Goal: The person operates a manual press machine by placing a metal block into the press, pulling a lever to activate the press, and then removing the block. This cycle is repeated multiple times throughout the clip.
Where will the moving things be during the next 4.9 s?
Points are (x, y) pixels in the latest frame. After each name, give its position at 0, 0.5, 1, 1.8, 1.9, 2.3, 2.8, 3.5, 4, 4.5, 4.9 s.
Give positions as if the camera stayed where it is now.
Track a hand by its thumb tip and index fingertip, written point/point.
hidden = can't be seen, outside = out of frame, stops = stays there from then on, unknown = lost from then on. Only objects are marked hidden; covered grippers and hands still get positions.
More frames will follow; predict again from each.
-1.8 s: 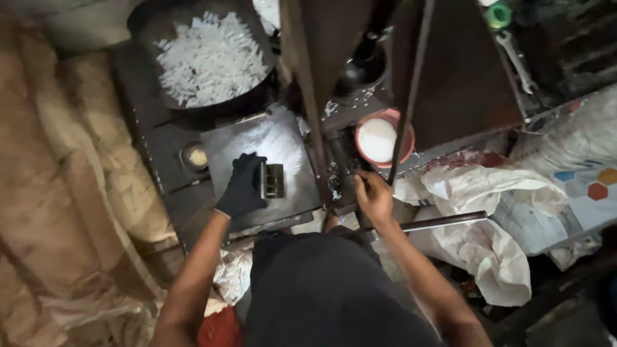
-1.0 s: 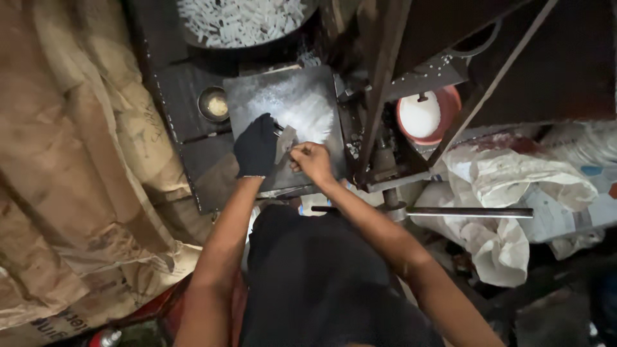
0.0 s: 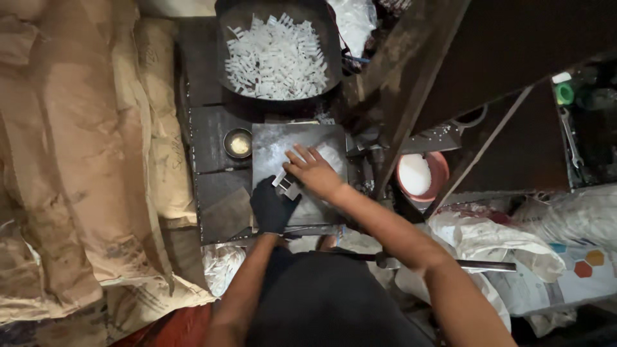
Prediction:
steel mold block with guide pins: (288, 187) (289, 183) (285, 181) (285, 181) (293, 180) (302, 179) (342, 143) (357, 134) (360, 141) (363, 149) (363, 149)
flat steel mold plate: hidden hidden hidden (314, 189) (314, 188) (313, 184) (351, 146) hidden hidden hidden hidden
steel T-bar screw handle: (388, 260) (388, 260) (388, 260) (388, 260) (388, 260) (388, 260) (388, 260) (388, 260) (391, 250) (366, 257) (372, 250)
left hand: (300, 197)/(274, 177) (298, 210)/(293, 204) (352, 148)/(352, 139) (278, 208)/(270, 199) (279, 192)/(274, 182) (307, 200)/(293, 170) (344, 162)/(330, 135) (359, 146)/(350, 131) (330, 169)/(329, 168) (313, 230)/(318, 224) (299, 260)/(295, 255)
right hand: (301, 176)/(285, 164) (324, 208)/(324, 203) (392, 193)/(394, 195) (307, 193)/(324, 171) (307, 193)/(320, 174) (315, 191)/(323, 176) (397, 188)/(399, 187) (397, 191)/(398, 192) (422, 236)/(425, 231) (395, 235)/(385, 235) (493, 224)/(478, 226)

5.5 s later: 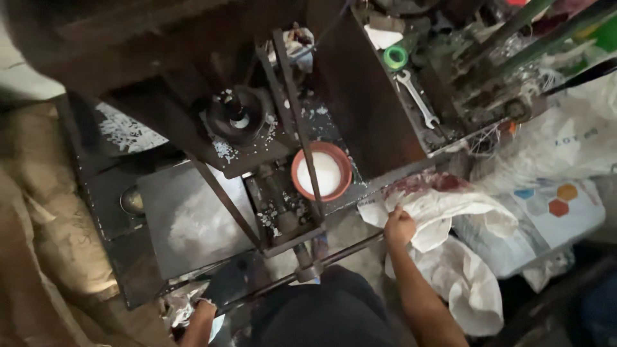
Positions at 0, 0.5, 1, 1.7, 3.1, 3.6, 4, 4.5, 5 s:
long green control lever: (545, 40) (545, 40) (556, 30) (556, 40) (503, 52) hidden hidden hidden hidden
left hand: (251, 274)/(250, 261) (263, 220)/(265, 222) (263, 224)/(268, 223) (263, 222)/(268, 223) (247, 302)/(240, 298) (246, 301)/(240, 299) (252, 292)/(246, 291) (211, 311)/(204, 310) (226, 265)/(230, 260)
right hand: (399, 206)/(392, 216) outside (568, 28)/(572, 20) (576, 29)/(579, 22) unknown

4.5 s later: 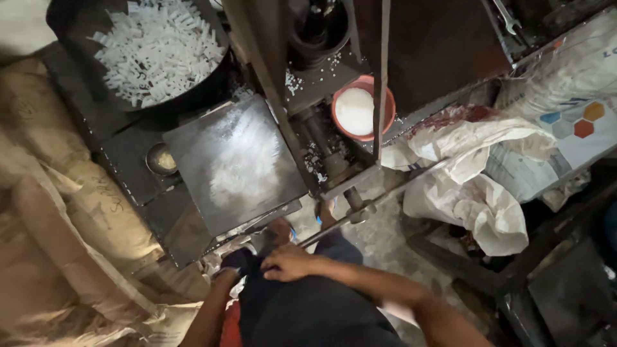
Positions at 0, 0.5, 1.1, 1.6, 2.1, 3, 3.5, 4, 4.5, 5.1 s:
steel mold block with guide pins: hidden hidden hidden (252, 152) (230, 193) (223, 185) (223, 185) (229, 189) (248, 193) (267, 173)
flat steel mold plate: hidden hidden hidden (262, 156) (246, 197) (262, 160) hidden hidden hidden hidden
left hand: (260, 266)/(251, 266) (273, 219)/(274, 214) (281, 131)/(272, 121) (253, 166)/(233, 149) (217, 216)/(218, 212) (267, 167)/(259, 160) (277, 126)/(276, 122) (246, 203)/(219, 168) (241, 182)/(245, 172) (273, 184)/(268, 156)
right hand: (272, 277)/(268, 269) (297, 201)/(295, 205) (325, 105)/(319, 107) (334, 139)/(332, 135) (245, 217)/(251, 172) (320, 171)/(320, 165) (331, 152)/(334, 147) (332, 155)/(334, 150) stops

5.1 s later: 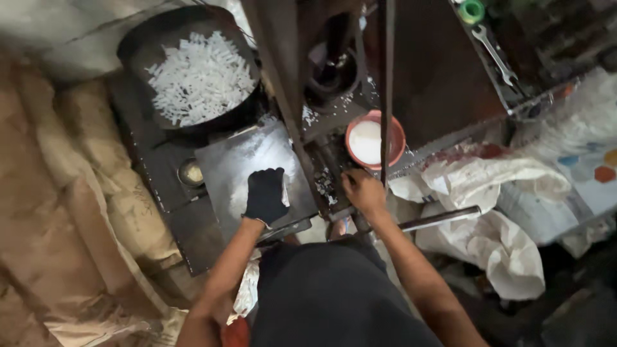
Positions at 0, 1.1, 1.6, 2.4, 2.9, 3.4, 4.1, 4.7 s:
steel mold block with guide pins: (281, 190) (251, 197) (250, 197) (248, 197) (248, 197) (255, 194) (247, 204) (245, 198)
left hand: (286, 201)/(283, 175) (233, 182)/(233, 176) (231, 187)/(231, 179) (232, 184)/(230, 179) (223, 182)/(231, 183) (229, 203)/(224, 192) (258, 209)/(240, 202) (306, 199)/(305, 192)
right hand: (345, 177)/(347, 173) (267, 201)/(266, 201) (278, 203)/(275, 204) (265, 202)/(264, 202) (283, 193)/(281, 196) (273, 200)/(271, 183) (246, 192)/(242, 190) (349, 173)/(356, 184)

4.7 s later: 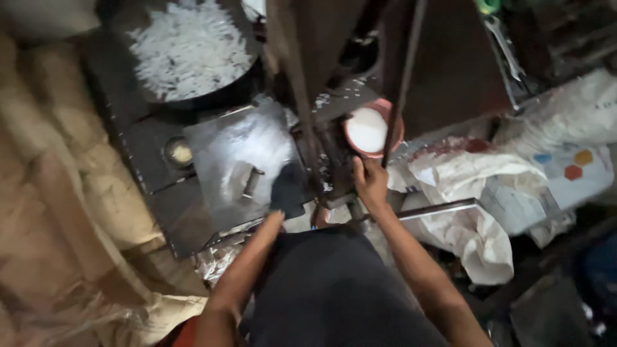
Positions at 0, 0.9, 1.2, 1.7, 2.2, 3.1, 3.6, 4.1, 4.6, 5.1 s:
steel mold block with guide pins: (241, 180) (241, 180) (242, 177) (250, 168) (285, 119) (303, 108) (296, 118) stops
flat steel mold plate: hidden (274, 175) (274, 172) (260, 172) (295, 120) hidden hidden hidden hidden hidden
left hand: (303, 181)/(302, 174) (271, 198)/(262, 187) (232, 195)/(225, 186) (263, 186)/(237, 165) (291, 138)/(274, 113) (305, 119)/(298, 106) (254, 186)/(256, 181) (302, 240)/(300, 231) (288, 256)/(281, 252) (307, 231)/(302, 222)
right hand: (353, 159)/(358, 170) (287, 196)/(289, 172) (266, 186)/(276, 153) (281, 182)/(280, 167) (350, 157)/(352, 152) (345, 162)/(347, 157) (395, 211)/(398, 205) (408, 193)/(387, 193) (448, 168)/(444, 164) (446, 165)/(436, 169)

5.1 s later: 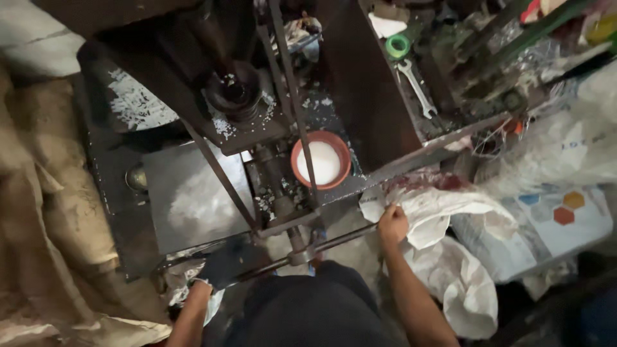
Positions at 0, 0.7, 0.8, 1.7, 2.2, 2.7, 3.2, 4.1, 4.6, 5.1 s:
steel T-bar screw handle: (302, 255) (308, 263) (308, 263) (308, 263) (308, 263) (300, 254) (310, 262) (318, 257) (310, 265) (310, 265)
long green control lever: (525, 40) (566, 21) (565, 21) (563, 44) (538, 57) (538, 57) hidden hidden hidden hidden
left hand: (244, 259)/(243, 251) (262, 201)/(271, 202) (262, 200)/(270, 201) (262, 199)/(269, 200) (262, 197)/(268, 202) (244, 279)/(234, 276) (243, 282)/(236, 279) (196, 290)/(197, 283) (237, 224)/(239, 214) (259, 157)/(252, 144)
right hand: (396, 205)/(390, 209) (591, 17)/(584, 20) (572, 17)/(571, 12) (564, 16)/(570, 15) (601, 96)/(594, 106) (539, 145)/(561, 134) (412, 213)/(403, 221) (208, 284)/(214, 273) (267, 200)/(269, 208) (294, 152)/(290, 153)

